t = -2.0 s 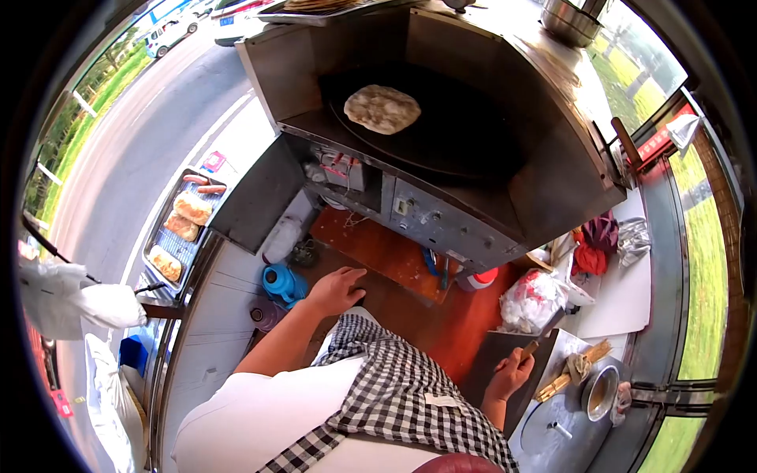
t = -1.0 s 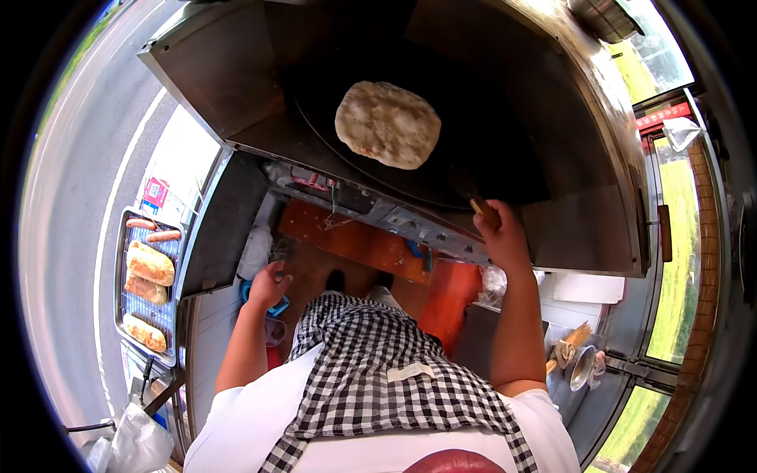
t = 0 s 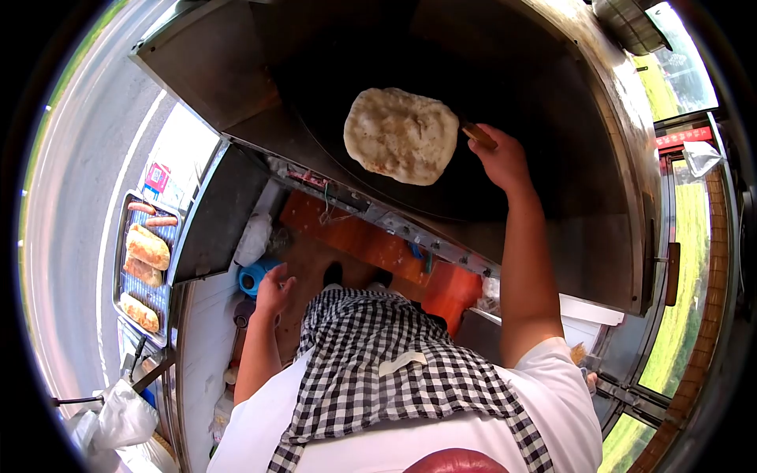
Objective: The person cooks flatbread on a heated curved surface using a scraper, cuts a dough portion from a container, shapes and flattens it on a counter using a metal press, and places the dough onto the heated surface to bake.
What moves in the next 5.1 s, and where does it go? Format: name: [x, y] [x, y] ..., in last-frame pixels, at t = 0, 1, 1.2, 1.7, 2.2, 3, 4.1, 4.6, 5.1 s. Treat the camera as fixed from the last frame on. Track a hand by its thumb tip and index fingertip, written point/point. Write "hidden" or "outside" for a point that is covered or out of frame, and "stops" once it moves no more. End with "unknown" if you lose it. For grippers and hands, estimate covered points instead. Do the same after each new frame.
metal scraper with wooden handle: [465, 128] [445, 204] [428, 201] [410, 200] [394, 187] [409, 148] [423, 225] [475, 224] [475, 229]
pale squarish flatbread: [401, 136] [402, 141] [405, 143] [411, 145] [413, 146] [445, 151] [466, 163] [492, 160] [490, 152]
left hand: [293, 281]/[283, 266] [282, 277]/[275, 262] [284, 278]/[276, 263] [283, 267]/[277, 251] [274, 264]/[269, 248] [262, 266]/[257, 250] [397, 169]/[415, 146] [437, 166]/[453, 158] [444, 147]/[457, 145]
right hand: [471, 142]/[478, 128] [452, 222]/[459, 202] [433, 221]/[442, 200] [400, 227]/[414, 206] [382, 207]/[396, 191] [396, 157]/[398, 164] [412, 246]/[416, 228] [465, 237]/[461, 232] [466, 251]/[471, 230]

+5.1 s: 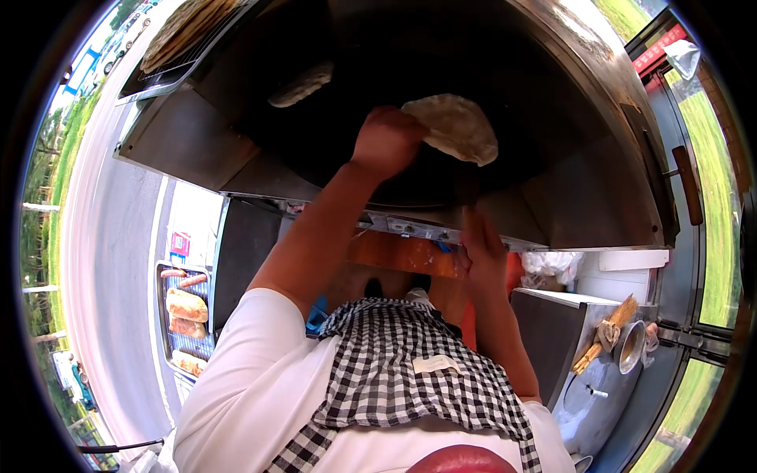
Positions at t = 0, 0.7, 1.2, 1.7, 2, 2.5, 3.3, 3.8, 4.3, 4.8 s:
metal scraper with wooden handle: [468, 208] [453, 236] [471, 230] [492, 230] [495, 226] [503, 226] [508, 221] [495, 198] [442, 167] [408, 128]
pale squarish flatbread: [453, 128] [353, 148] [363, 151] [387, 154] [391, 156] [403, 159] [414, 153] [423, 151] stops
left hand: [412, 139]/[424, 133] [300, 155]/[305, 141] [387, 161]/[374, 133] [396, 172]/[403, 141] [415, 156]/[399, 128] [436, 168]/[426, 127] [423, 160]/[426, 130] [325, 207]/[314, 185] [297, 259]/[286, 243] [259, 266]/[249, 252]
right hand: [464, 232]/[467, 210] [462, 269]/[459, 241] [478, 255]/[474, 236] [498, 250]/[493, 235] [503, 245]/[497, 232] [512, 241]/[503, 230] [516, 240]/[510, 225] [509, 221]/[501, 205] [463, 182]/[450, 176] [424, 137]/[417, 136]

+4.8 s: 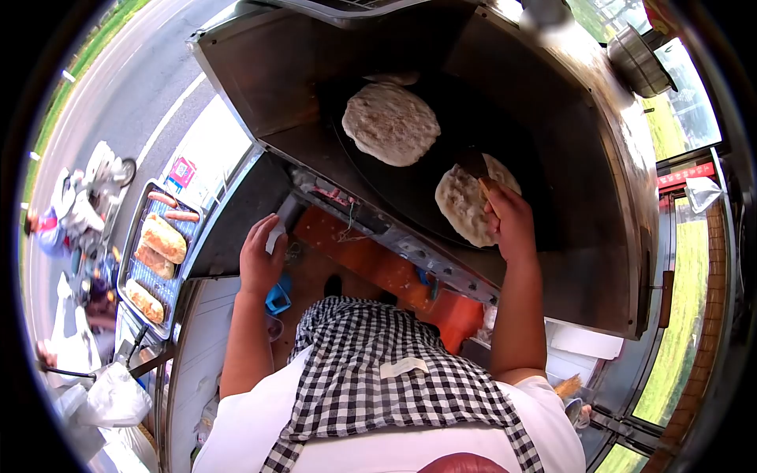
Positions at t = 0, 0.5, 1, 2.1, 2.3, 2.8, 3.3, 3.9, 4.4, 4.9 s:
metal scraper with wooden handle: [481, 176] [485, 167] [476, 132] [438, 102] [428, 97] [422, 87] [419, 99] [426, 100] [459, 110] [436, 122]
left hand: [282, 237]/[277, 219] [277, 235]/[272, 219] [280, 242]/[275, 227] [261, 244]/[255, 230] [262, 242]/[256, 227] [253, 243]/[246, 230] [257, 240]/[251, 225] [262, 234]/[258, 219] [310, 170]/[310, 153] [356, 129]/[361, 119]
right hand: [493, 191]/[484, 186] [496, 181]/[490, 174] [483, 138]/[480, 136] [442, 101]/[446, 100] [433, 95]/[437, 95] [428, 88]/[430, 85] [430, 98]/[430, 95] [434, 101]/[435, 97] [468, 118]/[470, 111] [450, 127]/[452, 123]

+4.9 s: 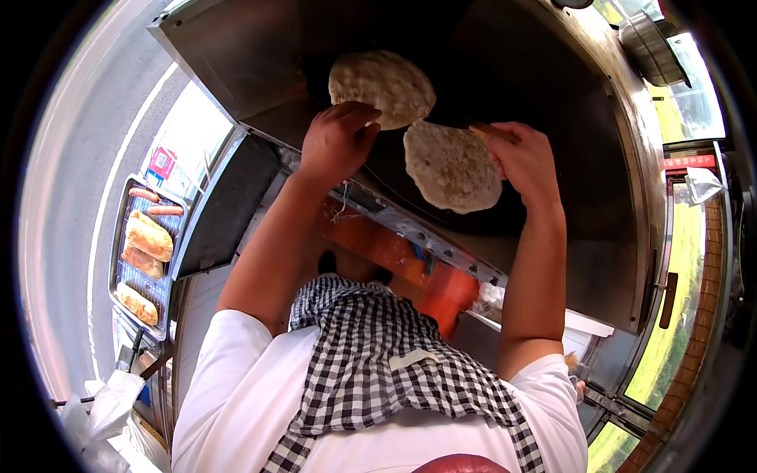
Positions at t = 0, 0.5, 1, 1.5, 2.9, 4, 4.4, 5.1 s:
metal scraper with wooden handle: [472, 128] [472, 110] [493, 136] [503, 149] [528, 180] [529, 171] [536, 170] [534, 250]
round golden flatbread: [382, 89] [378, 95] [397, 104] [414, 108] [437, 139] [452, 158] [471, 166] [499, 180]
left hand: [372, 127]/[378, 114] [382, 109]/[385, 93] [383, 91]/[378, 76] [392, 101]/[392, 84] [403, 95]/[394, 77] [413, 121]/[410, 103] [442, 149]/[449, 135] [449, 181]/[459, 170]
right hand: [491, 139]/[490, 130] [493, 113]/[491, 106] [516, 147]/[511, 138] [522, 162]/[519, 151] [543, 200]/[543, 185] [548, 173]/[544, 162] [555, 171]/[551, 162] [553, 262]/[551, 247]

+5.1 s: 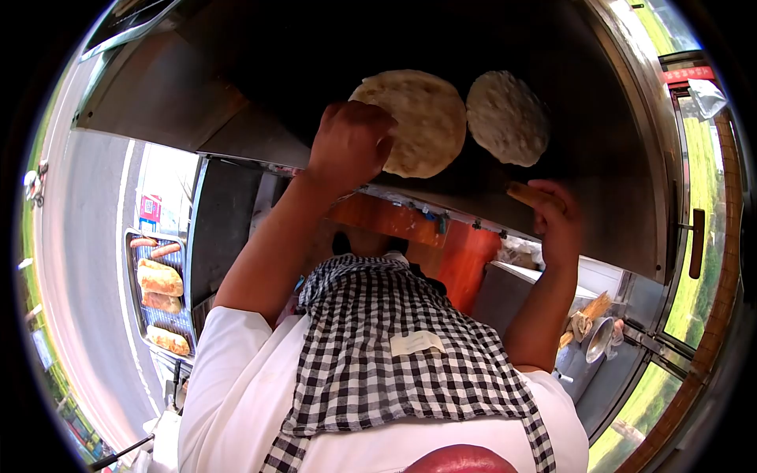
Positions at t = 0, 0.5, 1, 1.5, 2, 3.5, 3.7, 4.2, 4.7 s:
metal scraper with wooden handle: [509, 188] [447, 167] [484, 223] [510, 236] [518, 231] [525, 229] [523, 228] [521, 238] [487, 221]
round golden flatbread: [408, 122] [417, 121] [412, 132] [418, 119] [430, 129] [461, 130] [466, 129] [520, 118] [520, 118]
left hand: [384, 138]/[391, 123] [398, 150]/[407, 140] [413, 140]/[399, 105] [430, 136]/[439, 102] [447, 151]/[456, 122] [471, 154]/[473, 134] [478, 149]/[480, 130] [420, 134]/[423, 131] [314, 182]/[307, 183]
right hand: [534, 198]/[530, 180] [464, 193]/[463, 171] [496, 247]/[497, 228] [518, 263]/[520, 244] [528, 257]/[529, 239] [536, 253]/[536, 237] [534, 254]/[535, 238] [529, 264]/[531, 247] [505, 245]/[504, 226]

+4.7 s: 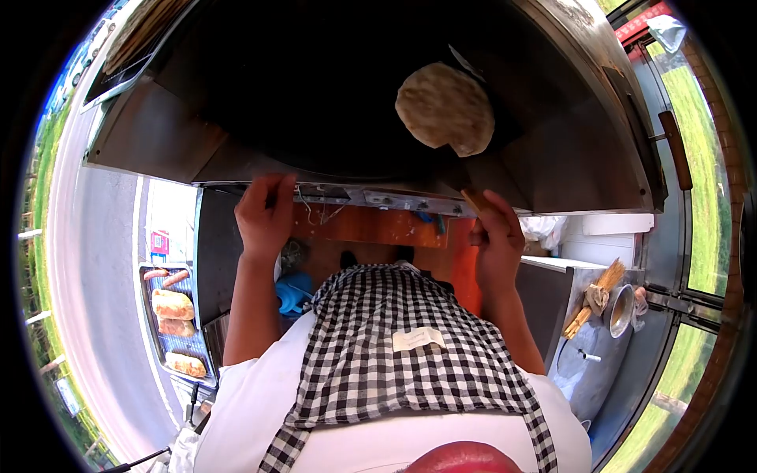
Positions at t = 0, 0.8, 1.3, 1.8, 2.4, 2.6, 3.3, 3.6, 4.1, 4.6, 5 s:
metal scraper with wooden handle: [466, 192] [442, 190] [454, 198] [511, 228] [553, 282] [560, 307] [568, 396] [571, 419] [557, 424] [566, 429] [556, 455]
left hand: [290, 180]/[284, 182] [269, 230]/[265, 225] [281, 242]/[277, 233] [358, 277]/[354, 265] [413, 279]/[413, 267] [409, 286]/[410, 276] [482, 326]/[485, 318] [526, 368]/[530, 362] [550, 380]/[554, 374] [569, 368]/[572, 365] [572, 394]/[574, 392]
right hand: [489, 212]/[485, 194] [470, 209]/[467, 191] [482, 222]/[477, 204] [532, 255]/[531, 233] [559, 306]/[563, 286] [561, 328]/[562, 312] [563, 408]/[566, 398] [565, 428]/[567, 420] [552, 434]/[553, 428] [561, 438]/[560, 433] [552, 462]/[551, 458]

